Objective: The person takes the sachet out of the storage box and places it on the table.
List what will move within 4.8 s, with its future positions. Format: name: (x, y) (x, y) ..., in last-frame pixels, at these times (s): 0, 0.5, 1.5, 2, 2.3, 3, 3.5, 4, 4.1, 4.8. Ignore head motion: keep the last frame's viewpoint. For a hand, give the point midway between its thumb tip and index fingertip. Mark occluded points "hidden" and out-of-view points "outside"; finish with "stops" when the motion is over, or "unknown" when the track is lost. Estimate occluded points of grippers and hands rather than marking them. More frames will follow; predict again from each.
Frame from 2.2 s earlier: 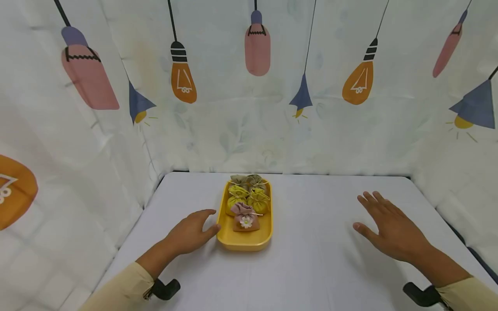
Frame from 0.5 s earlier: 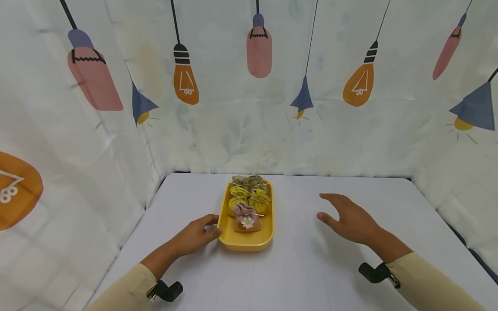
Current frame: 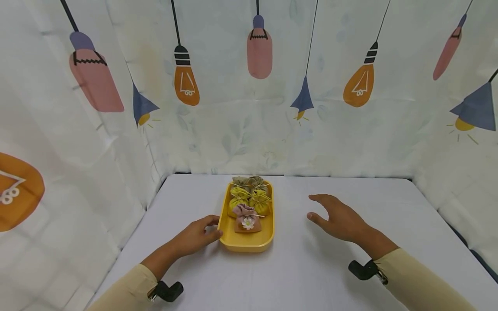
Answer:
right hand: (302, 209) (295, 209) (281, 210) (276, 211) (271, 211) (264, 213) (259, 215) (255, 215) (255, 215) (249, 216)

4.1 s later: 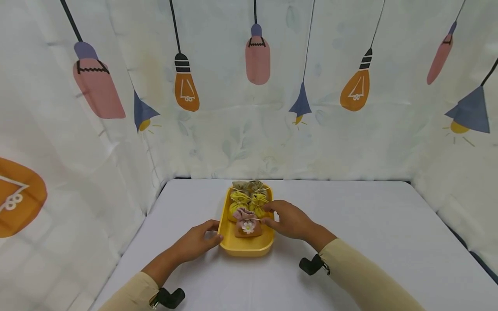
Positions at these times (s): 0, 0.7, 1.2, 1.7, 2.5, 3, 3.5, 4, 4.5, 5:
pink sachet with white flower: (247, 225) (247, 225) (247, 225) (247, 225) (248, 225) (252, 222) (257, 216) (263, 210) (275, 206) (289, 205)
right hand: (255, 219) (249, 219) (244, 219) (242, 221) (243, 216) (244, 213) (249, 206) (256, 199) (269, 195) (284, 194)

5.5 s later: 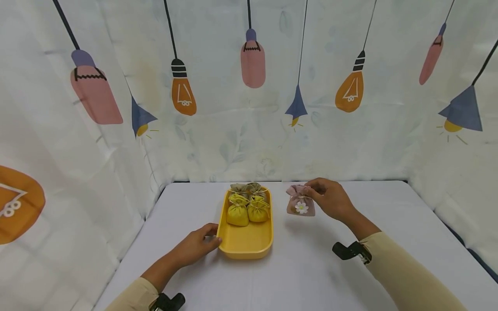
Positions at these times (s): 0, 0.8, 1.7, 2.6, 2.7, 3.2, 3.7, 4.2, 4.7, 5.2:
pink sachet with white flower: (300, 202) (319, 201) (340, 204) (348, 215) stops
right hand: (297, 192) (320, 189) (344, 191) (349, 194) (348, 194) (337, 193) (325, 195) (313, 197) (303, 200) (295, 201)

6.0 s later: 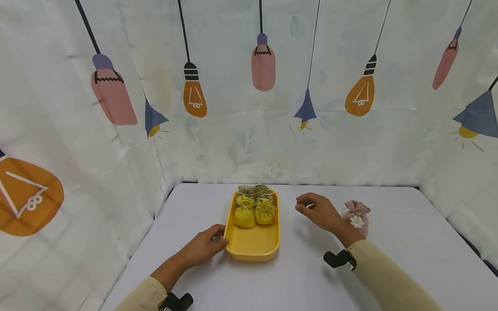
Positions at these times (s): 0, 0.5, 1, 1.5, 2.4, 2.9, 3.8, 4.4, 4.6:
yellow drawstring sachet: (265, 213) (265, 213) (265, 213) (265, 213) (265, 213) (264, 213) (266, 207) (280, 206) (286, 203)
right hand: (289, 206) (283, 207) (277, 208) (272, 209) (264, 211) (263, 211) (264, 198) (274, 193) (283, 192)

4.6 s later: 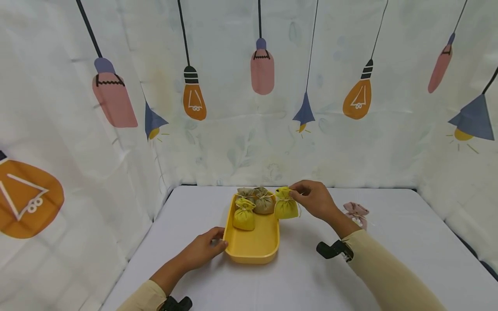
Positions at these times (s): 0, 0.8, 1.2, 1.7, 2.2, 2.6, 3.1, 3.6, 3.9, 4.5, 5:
yellow drawstring sachet: (286, 205) (311, 203) (318, 205) (324, 207) (332, 217) stops
right hand: (282, 194) (308, 192) (315, 193) (321, 195) (327, 194) (322, 194) (311, 196) (299, 200) (292, 201) (282, 202) (275, 203)

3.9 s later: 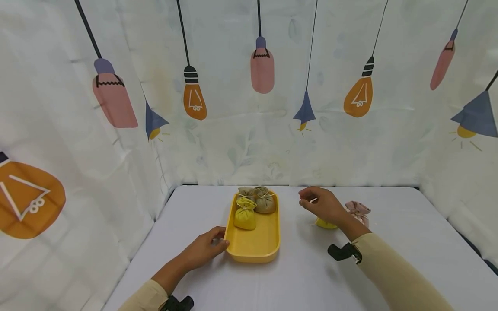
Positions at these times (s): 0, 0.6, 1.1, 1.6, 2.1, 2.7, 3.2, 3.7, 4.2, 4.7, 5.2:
yellow drawstring sachet: (245, 215) (245, 215) (245, 215) (245, 215) (245, 215) (245, 215) (245, 215) (245, 215) (245, 216) (250, 217) (261, 214)
right hand: (293, 200) (283, 201) (276, 203) (268, 204) (262, 205) (255, 207) (250, 208) (246, 209) (245, 211) (245, 207) (254, 203)

